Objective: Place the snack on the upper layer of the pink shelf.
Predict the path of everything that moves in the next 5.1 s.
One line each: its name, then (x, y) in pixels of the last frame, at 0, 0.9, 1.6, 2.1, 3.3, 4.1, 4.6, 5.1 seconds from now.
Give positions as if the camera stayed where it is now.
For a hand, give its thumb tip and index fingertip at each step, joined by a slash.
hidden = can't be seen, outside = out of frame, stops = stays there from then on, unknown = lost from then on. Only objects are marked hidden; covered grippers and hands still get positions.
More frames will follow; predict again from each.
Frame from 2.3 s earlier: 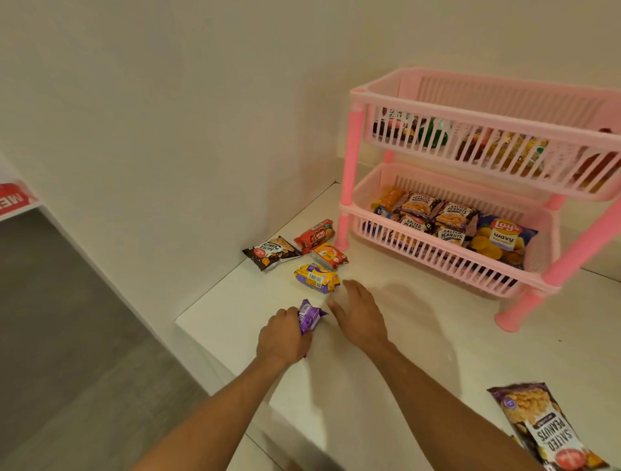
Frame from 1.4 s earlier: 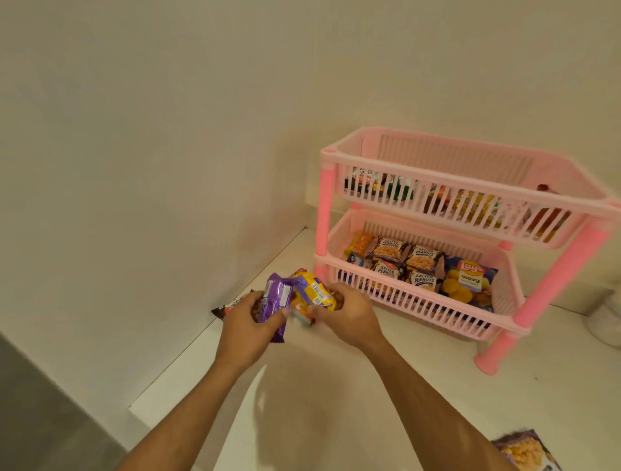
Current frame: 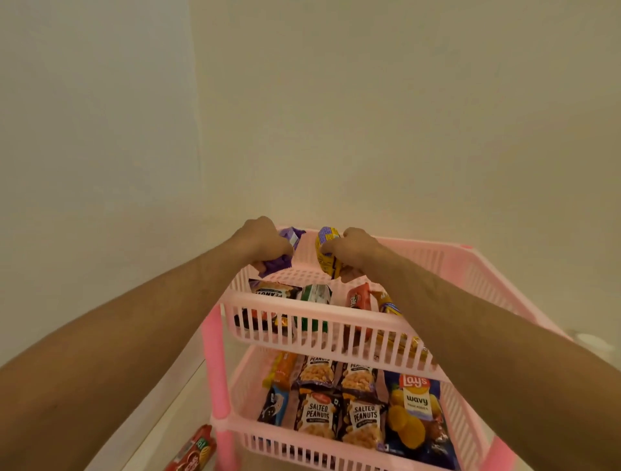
purple snack packet: (282, 250) (290, 268) (279, 268) stops
yellow and purple biscuit packet: (329, 252) (313, 273) stops
salted peanuts bag: outside outside outside outside outside (128, 378) (281, 249) (341, 241)
small orange snack packet: outside outside outside outside outside (243, 322) (384, 237) (394, 248)
left hand: (289, 253)/(274, 250) (291, 271)/(280, 263) (199, 261)/(203, 240) outside/(108, 442) outside (151, 329)/(144, 314) (303, 212)/(285, 218) (365, 219)/(327, 214)
right hand: (324, 247)/(335, 252) (303, 257)/(314, 256) (265, 238)/(263, 212) (195, 467)/(195, 412) outside (215, 352)/(247, 329) (374, 242)/(405, 217) (387, 251)/(397, 231)

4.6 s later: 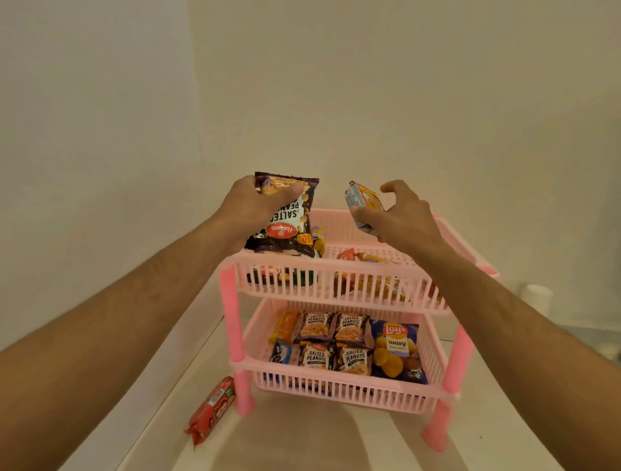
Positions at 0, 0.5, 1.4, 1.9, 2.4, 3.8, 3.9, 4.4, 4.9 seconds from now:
salted peanuts bag: (284, 215) (331, 213) (338, 245) stops
small orange snack packet: (364, 205) (375, 217) (364, 242) (364, 243) (366, 245) stops
red biscuit packet: (212, 410) (212, 410) (212, 410) (212, 410) (212, 410) (212, 410) (212, 410) (221, 400) (214, 400)
left hand: (301, 185)/(286, 192) (349, 193)/(319, 192) (349, 234)/(338, 230) (346, 245)/(341, 233) (360, 259)/(357, 246) (260, 218)/(255, 201) (239, 235)/(232, 218) (223, 379)/(205, 363) (207, 425)/(194, 425)
right hand: (355, 207)/(380, 188) (369, 219)/(377, 203) (358, 242)/(366, 236) (358, 246)/(365, 235) (368, 268)/(368, 244) (361, 234)/(372, 224) (372, 240)/(383, 229) (384, 261)/(394, 259) (386, 263)/(398, 264)

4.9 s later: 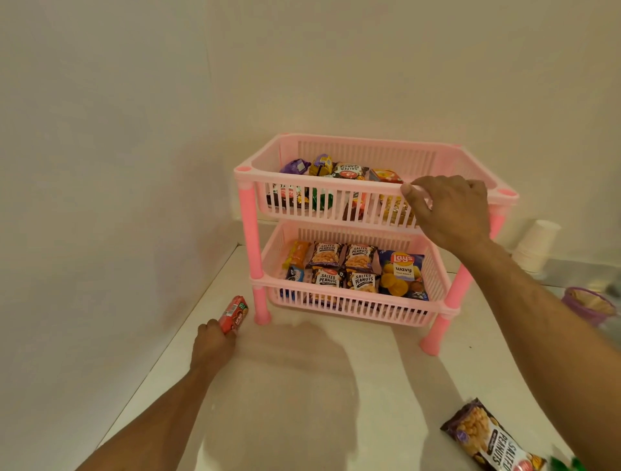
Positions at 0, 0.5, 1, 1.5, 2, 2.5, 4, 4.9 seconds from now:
red biscuit packet: (233, 316) (208, 253) (246, 144) (406, 144) (432, 152) (419, 168) (418, 174) (418, 174)
green biscuit packet: (565, 464) (565, 464) (565, 464) (565, 464) (565, 464) (565, 464) (565, 464) outside
left hand: (232, 331)/(220, 331) (208, 262)/(208, 270) (257, 156)/(248, 150) (418, 153)/(398, 134) (430, 168)/(405, 182) (439, 197)/(405, 203) (474, 223)/(462, 195) (433, 413)/(422, 379)
right hand: (409, 184)/(417, 188) (410, 183)/(417, 188) (408, 182)/(411, 182) (438, 129)/(427, 163) (437, 134)/(447, 144) (410, 158)/(426, 158) (593, 191)/(604, 179) outside

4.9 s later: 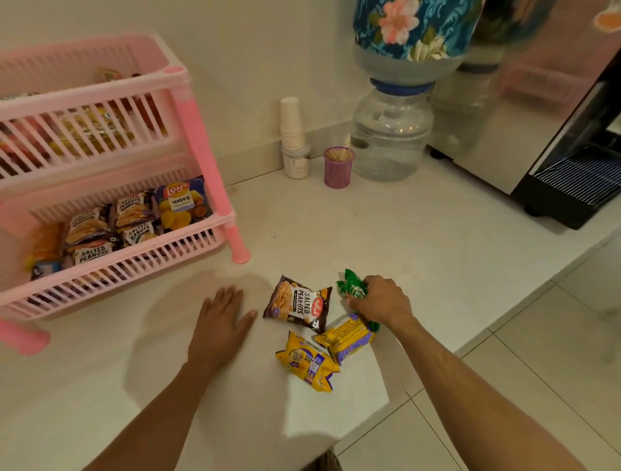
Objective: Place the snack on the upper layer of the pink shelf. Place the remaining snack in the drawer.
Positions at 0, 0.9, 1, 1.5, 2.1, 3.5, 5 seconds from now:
green biscuit packet: (357, 294) (238, 159) (189, 108) outside (80, 6) (117, 82) (126, 74)
left hand: (251, 310)/(239, 288) (148, 146)/(144, 124) (99, 106)/(88, 78) (50, 89)/(58, 88) (58, 99)/(53, 90) (60, 98)/(52, 93) (320, 375)/(308, 328)
right hand: (346, 300)/(362, 295) (254, 160)/(264, 163) (228, 127)/(238, 132) outside/(135, 10) (90, 23)/(121, 19) (119, 72)/(119, 66) (321, 299)/(326, 278)

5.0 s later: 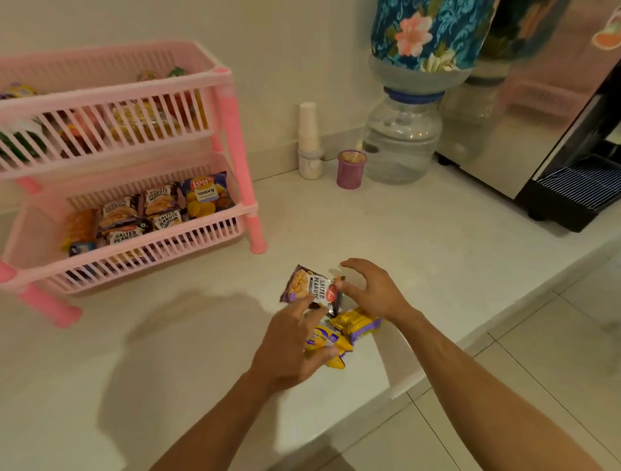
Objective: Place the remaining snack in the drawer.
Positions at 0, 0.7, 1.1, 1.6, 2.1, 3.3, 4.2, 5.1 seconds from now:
yellow and purple biscuit packet: (328, 344) (347, 339) (353, 338) (403, 299) (452, 277) stops
yellow and purple biscuit packet: (356, 322) (370, 313) (381, 313) (458, 269) (492, 244) (475, 249) stops
salted peanuts bag: (313, 289) (313, 289) (313, 289) (313, 289) (313, 289) (313, 287) (409, 284) (414, 283)
left hand: (337, 350)/(325, 309) (365, 343)/(338, 311) (370, 344)/(348, 317) (413, 312)/(406, 285) (461, 288)/(454, 255) (340, 296)/(323, 283) (431, 300)/(412, 280) (438, 301)/(410, 281)
right hand: (337, 284)/(342, 266) (374, 329)/(363, 294) (386, 326)/(377, 293) (446, 285)/(458, 264) (486, 258)/(490, 242) (478, 263)/(481, 239) (492, 263)/(507, 234) (513, 309)/(508, 311)

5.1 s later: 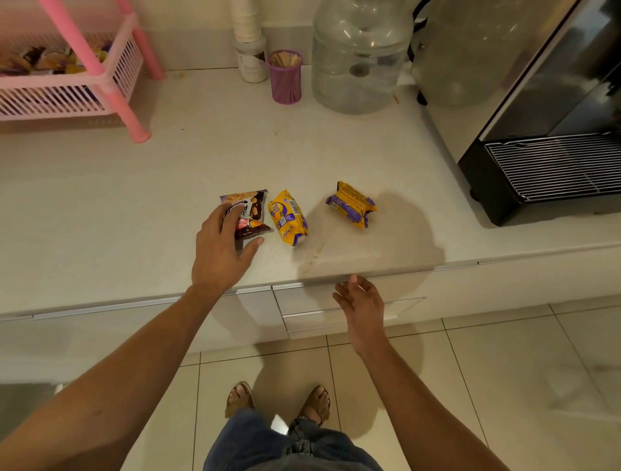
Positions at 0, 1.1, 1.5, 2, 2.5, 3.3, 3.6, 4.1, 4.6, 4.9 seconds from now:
yellow and purple biscuit packet: (288, 217) (288, 217) (288, 217) (288, 217) (288, 217) (297, 213) (324, 219) (369, 305) (357, 319) (360, 320)
yellow and purple biscuit packet: (352, 204) (352, 204) (352, 204) (352, 204) (352, 204) (349, 200) (375, 208) (420, 301) (398, 312) (395, 308)
white drawer: (354, 305) (384, 307) (390, 330) (389, 342) stops
left hand: (259, 239)/(237, 209) (242, 270)/(227, 235) (237, 292)/(236, 266) (242, 296)/(237, 266) (248, 281)/(246, 271) (310, 230)/(289, 193) (342, 240)/(320, 197) (387, 333)/(369, 276) (365, 339)/(358, 321) (363, 335)/(354, 302)
right hand: (350, 279)/(348, 280) (359, 329)/(352, 334) (366, 370)/(359, 376) (370, 395)/(362, 416) (360, 296)/(366, 305) (347, 213)/(359, 199) (382, 207)/(375, 222) (428, 293)/(414, 310) (398, 313)/(402, 320) (389, 302)/(405, 312)

